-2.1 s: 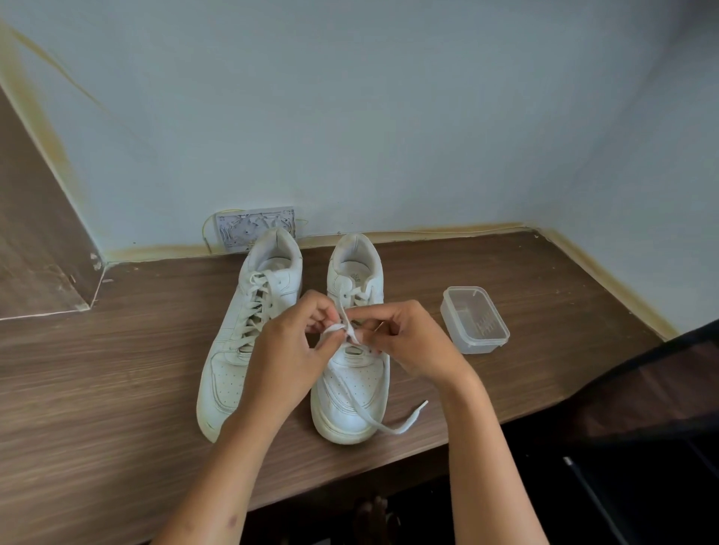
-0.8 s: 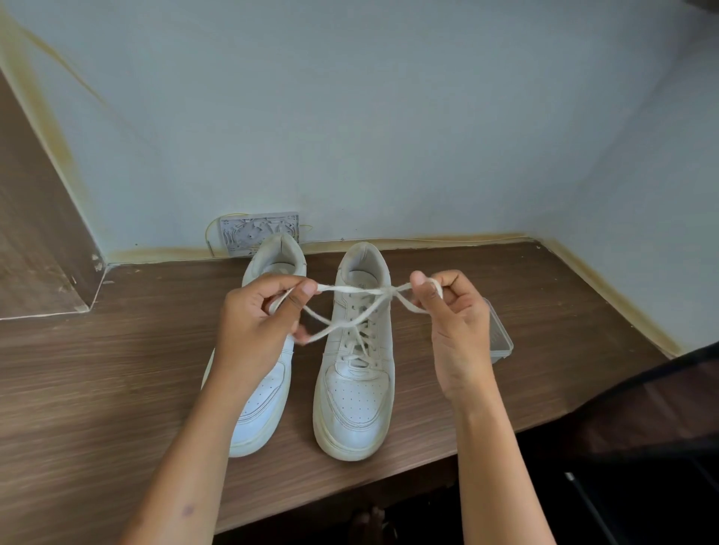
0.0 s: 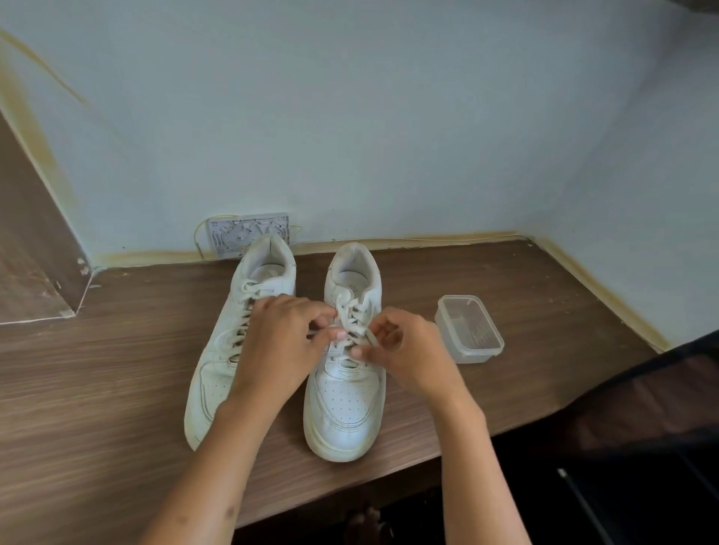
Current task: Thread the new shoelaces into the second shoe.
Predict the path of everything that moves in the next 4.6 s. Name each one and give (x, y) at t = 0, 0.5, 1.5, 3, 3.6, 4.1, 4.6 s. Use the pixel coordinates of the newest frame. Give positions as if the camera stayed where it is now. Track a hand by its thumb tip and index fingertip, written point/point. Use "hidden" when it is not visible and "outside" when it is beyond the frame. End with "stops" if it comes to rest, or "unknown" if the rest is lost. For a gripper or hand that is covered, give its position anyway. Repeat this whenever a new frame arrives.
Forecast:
white shoelace: (352, 324) (353, 295) (352, 301) hidden hidden (386, 211) (342, 283)
left hand: (353, 334)/(339, 322) (314, 273)/(317, 276) (313, 275)/(314, 282) (404, 197)/(426, 216) (371, 107)/(386, 106) (363, 218)/(369, 195) (325, 238)/(334, 258)
right hand: (345, 353)/(367, 344) (408, 288)/(403, 297) (397, 306)/(393, 316) (423, 236)/(416, 255) (379, 115)/(374, 156) (385, 125)/(371, 142) (373, 242)/(363, 256)

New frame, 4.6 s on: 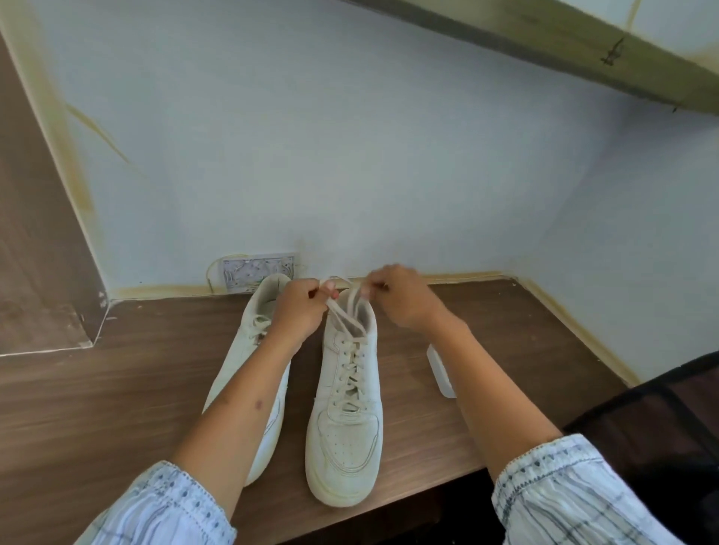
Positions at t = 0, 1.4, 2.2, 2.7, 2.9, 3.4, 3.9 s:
white sneaker: (345, 402) (345, 402) (341, 397) (344, 400) (347, 392) (303, 346) (266, 395)
white sneaker: (245, 365) (258, 384) (276, 403) (276, 402) (278, 410) (321, 424) (345, 394)
white shoelace: (349, 326) (352, 377) stops
left hand: (330, 280)/(337, 298) (286, 329)/(278, 300) (251, 333)/(268, 317) (308, 317)/(354, 324) (295, 323)/(337, 323) (305, 378)/(266, 373) (329, 447)/(298, 388)
right hand: (373, 285)/(363, 296) (343, 330)/(338, 334) (331, 408)/(376, 372) (380, 392)/(398, 367) (389, 397)/(403, 372) (308, 478)/(334, 424) (314, 464)/(375, 390)

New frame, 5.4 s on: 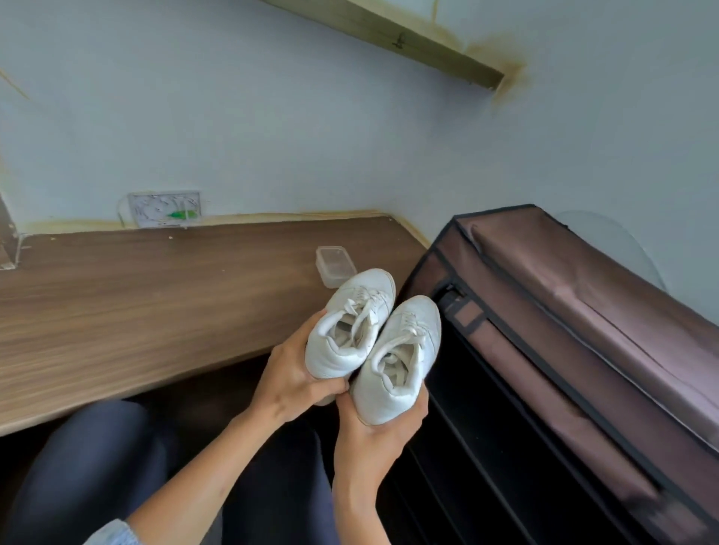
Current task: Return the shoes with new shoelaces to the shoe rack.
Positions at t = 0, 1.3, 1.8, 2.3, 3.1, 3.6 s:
clear plastic container: (335, 266) (335, 266) (335, 266) (335, 266) (363, 286) (442, 364)

